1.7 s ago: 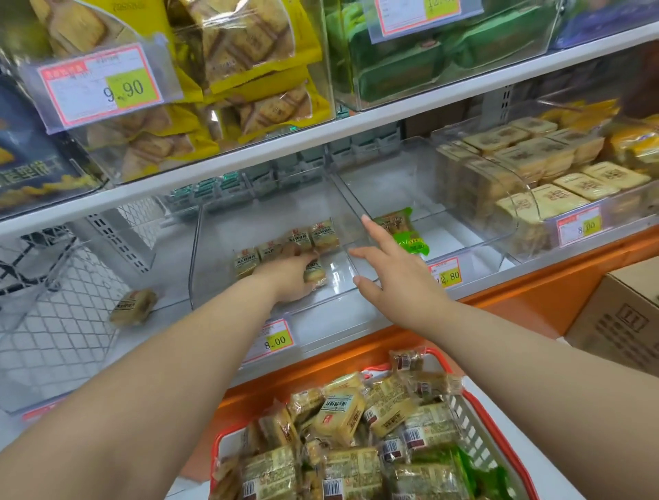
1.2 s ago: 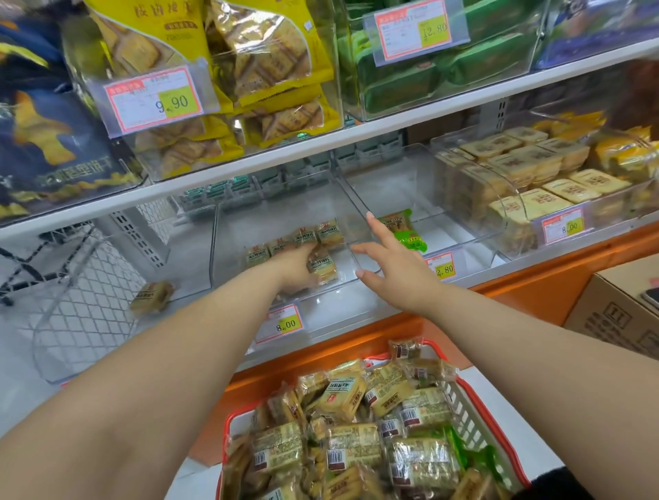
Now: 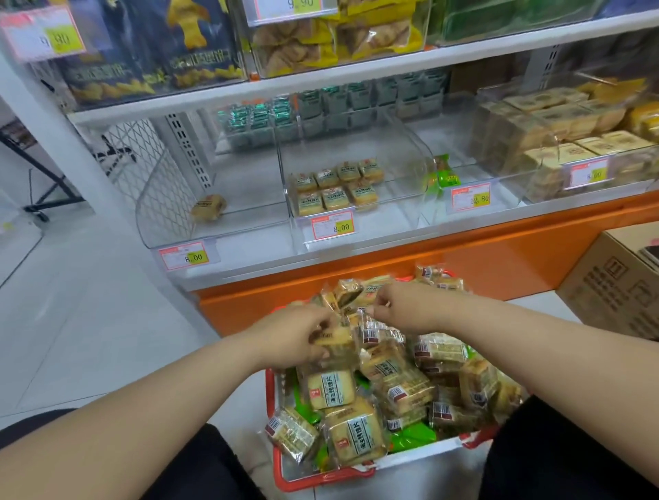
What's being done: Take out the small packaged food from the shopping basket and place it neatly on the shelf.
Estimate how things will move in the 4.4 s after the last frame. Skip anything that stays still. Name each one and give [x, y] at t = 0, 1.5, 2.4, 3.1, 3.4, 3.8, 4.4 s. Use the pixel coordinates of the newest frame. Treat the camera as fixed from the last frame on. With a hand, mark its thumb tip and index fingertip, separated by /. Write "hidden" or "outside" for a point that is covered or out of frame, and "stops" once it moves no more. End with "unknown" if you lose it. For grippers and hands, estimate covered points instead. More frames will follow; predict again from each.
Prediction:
small tan cracker packet: [336, 341] [379, 182] [381, 194] [384, 187] stops
small tan cracker packet: hidden hidden hidden [334, 385] [333, 386] [335, 299] [320, 209]
left hand: [329, 351]/[336, 330] [391, 184]/[379, 162] [392, 193]/[381, 176] [320, 403]/[321, 367] [324, 386]/[327, 366] [323, 273]/[334, 248] [307, 239]/[291, 191]
right hand: [362, 307]/[377, 315] [424, 191]/[429, 178] [424, 186]/[428, 174] [353, 383]/[345, 356] [343, 386]/[348, 371] [327, 294]/[346, 284] [322, 210]/[335, 211]

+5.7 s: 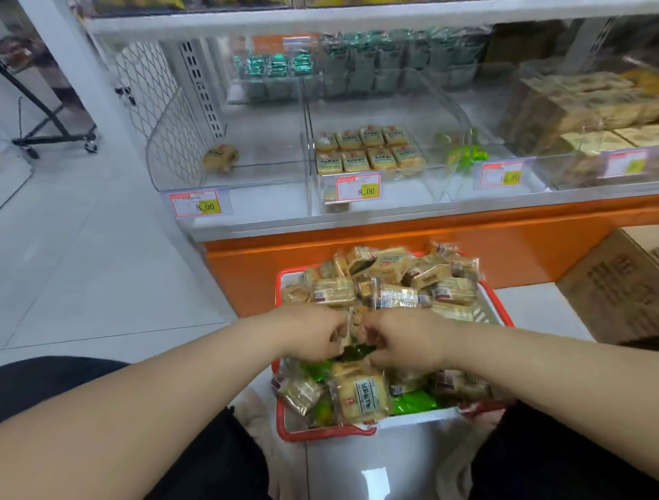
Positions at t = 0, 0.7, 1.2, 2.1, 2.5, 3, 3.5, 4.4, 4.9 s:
small tan cracker packet: [360, 396] [361, 335] [384, 229] [359, 182] [361, 180] [360, 185] stops
left hand: [340, 347]/[337, 333] [352, 334]/[353, 307] [382, 200]/[385, 183] [320, 160]/[313, 114] [319, 160]/[312, 114] [319, 162]/[312, 114] [318, 161]/[312, 114] [339, 259]/[340, 252] [282, 398]/[305, 371]
right hand: [365, 357]/[363, 339] [368, 343]/[367, 320] [387, 228]/[394, 200] [371, 187]/[374, 189] [348, 171]/[352, 154] [343, 183]/[334, 182] [340, 170]/[338, 157] [374, 272]/[371, 264] [366, 372]/[359, 362]

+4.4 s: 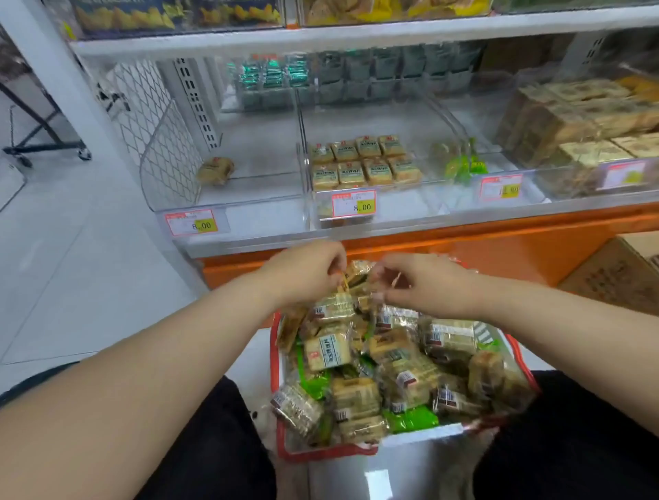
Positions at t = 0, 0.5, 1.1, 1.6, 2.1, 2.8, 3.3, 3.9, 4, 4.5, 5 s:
small tan cracker packet: [297, 407] [301, 417] [375, 301] [409, 157] [399, 177] [388, 202] stops
small tan cracker packet: [391, 346] [391, 346] [391, 346] [391, 346] [391, 346] [391, 346] [391, 346] [395, 348] [394, 348] [414, 262] [433, 144]
left hand: [339, 278]/[340, 272] [283, 419]/[306, 390] [377, 288]/[362, 279] [409, 186]/[405, 128] [399, 195]/[396, 165] [392, 198]/[394, 184] [387, 255]/[389, 240] [390, 362]/[387, 329] [390, 362]/[389, 337] [425, 261]/[414, 215] [445, 153]/[421, 111]
right hand: [375, 294]/[371, 285] [368, 395]/[361, 384] [372, 302]/[378, 287] [401, 162]/[420, 160] [422, 163]/[430, 145] [424, 171]/[426, 156] [420, 251]/[412, 238] [421, 320]/[412, 298] [422, 320]/[414, 299] [425, 255]/[429, 236] [470, 134]/[477, 140]

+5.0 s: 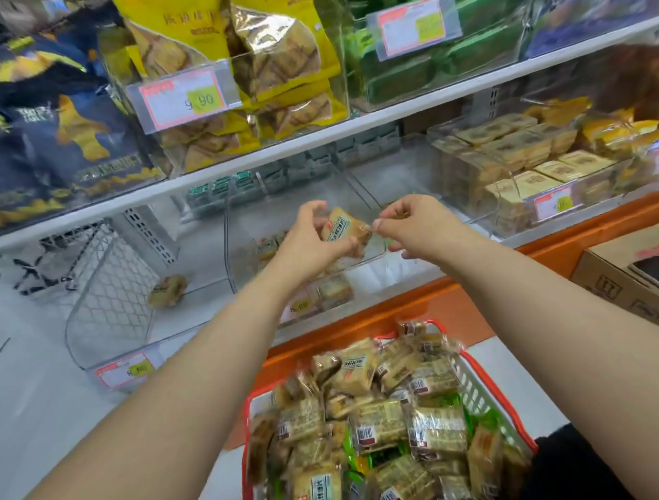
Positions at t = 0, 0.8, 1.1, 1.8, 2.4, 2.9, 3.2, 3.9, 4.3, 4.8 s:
small tan cracker packet: [346, 230] [365, 275] [364, 278] [365, 268] stops
small tan cracker packet: [397, 481] [397, 481] [397, 481] [397, 481] [383, 464] [334, 389] [326, 342] [265, 248] [262, 237] [262, 237]
left hand: [357, 239]/[327, 203] [371, 281]/[367, 255] [372, 270]/[365, 262] [356, 411]/[361, 406] [341, 471]/[350, 438] [323, 384]/[320, 373] [309, 333]/[307, 325] [244, 283]/[230, 253] stops
right hand: [369, 220]/[379, 223] [384, 241]/[401, 228] [380, 249]/[397, 230] [366, 430]/[365, 417] [393, 477]/[383, 452] [337, 430]/[328, 332] [322, 377]/[301, 308] [265, 258]/[263, 236] [263, 245]/[263, 224] [268, 247]/[270, 216]

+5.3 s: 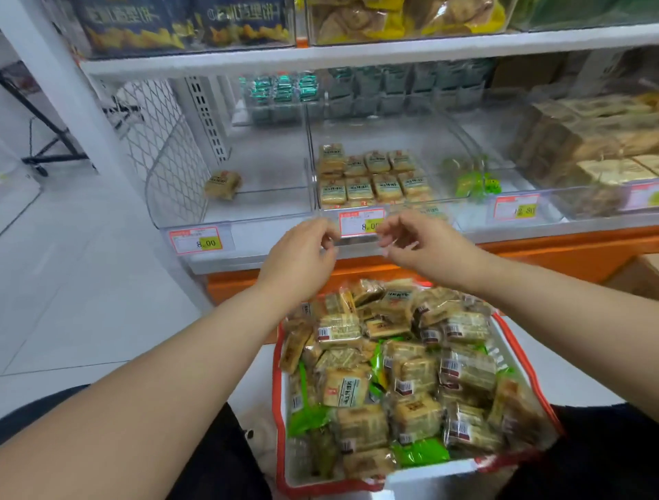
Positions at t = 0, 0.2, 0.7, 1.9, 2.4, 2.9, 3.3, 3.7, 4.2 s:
small tan cracker packet: [339, 329] [348, 327] [376, 315] [377, 166] [360, 155] stops
left hand: [334, 245]/[338, 234] [346, 324]/[347, 294] [379, 300]/[370, 312] [336, 178]/[318, 162] [322, 175]/[316, 169] [325, 175]/[313, 163] [327, 189]/[314, 168] [345, 284]/[350, 272] [334, 392]/[334, 372]
right hand: [382, 253]/[376, 234] [395, 318]/[388, 301] [394, 338]/[384, 290] [371, 182]/[378, 155] [362, 161]/[360, 142] [351, 165]/[363, 139] [365, 168]/[377, 149] [374, 311]/[365, 303] [397, 392]/[391, 378]

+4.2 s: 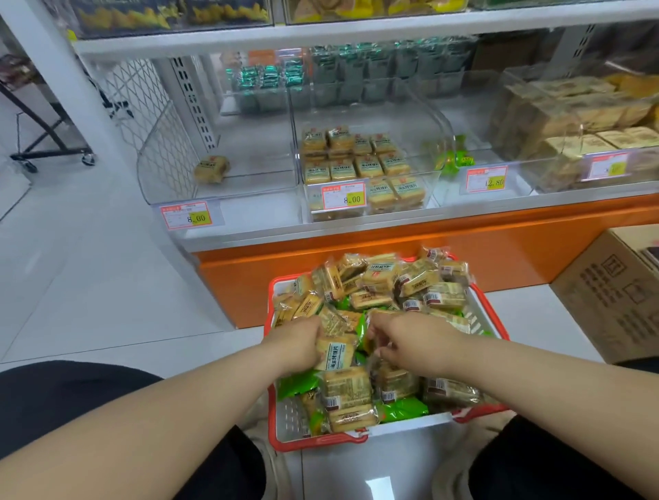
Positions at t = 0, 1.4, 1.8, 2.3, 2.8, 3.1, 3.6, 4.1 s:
small tan cracker packet: [334, 353] [366, 219] [373, 159] [364, 114] [360, 132] [357, 131] [358, 129] [363, 132]
left hand: [322, 353]/[321, 336] [373, 224]/[360, 211] [377, 161]/[357, 156] [326, 157]/[298, 134] [321, 145]/[295, 126] [325, 143]/[297, 129] [327, 147]/[288, 126] [340, 285]/[339, 277]
right hand: [377, 346]/[373, 335] [353, 254]/[380, 200] [362, 187]/[386, 145] [346, 122]/[369, 113] [354, 134]/[362, 126] [343, 152]/[359, 128] [340, 149]/[366, 124] [357, 266]/[356, 255]

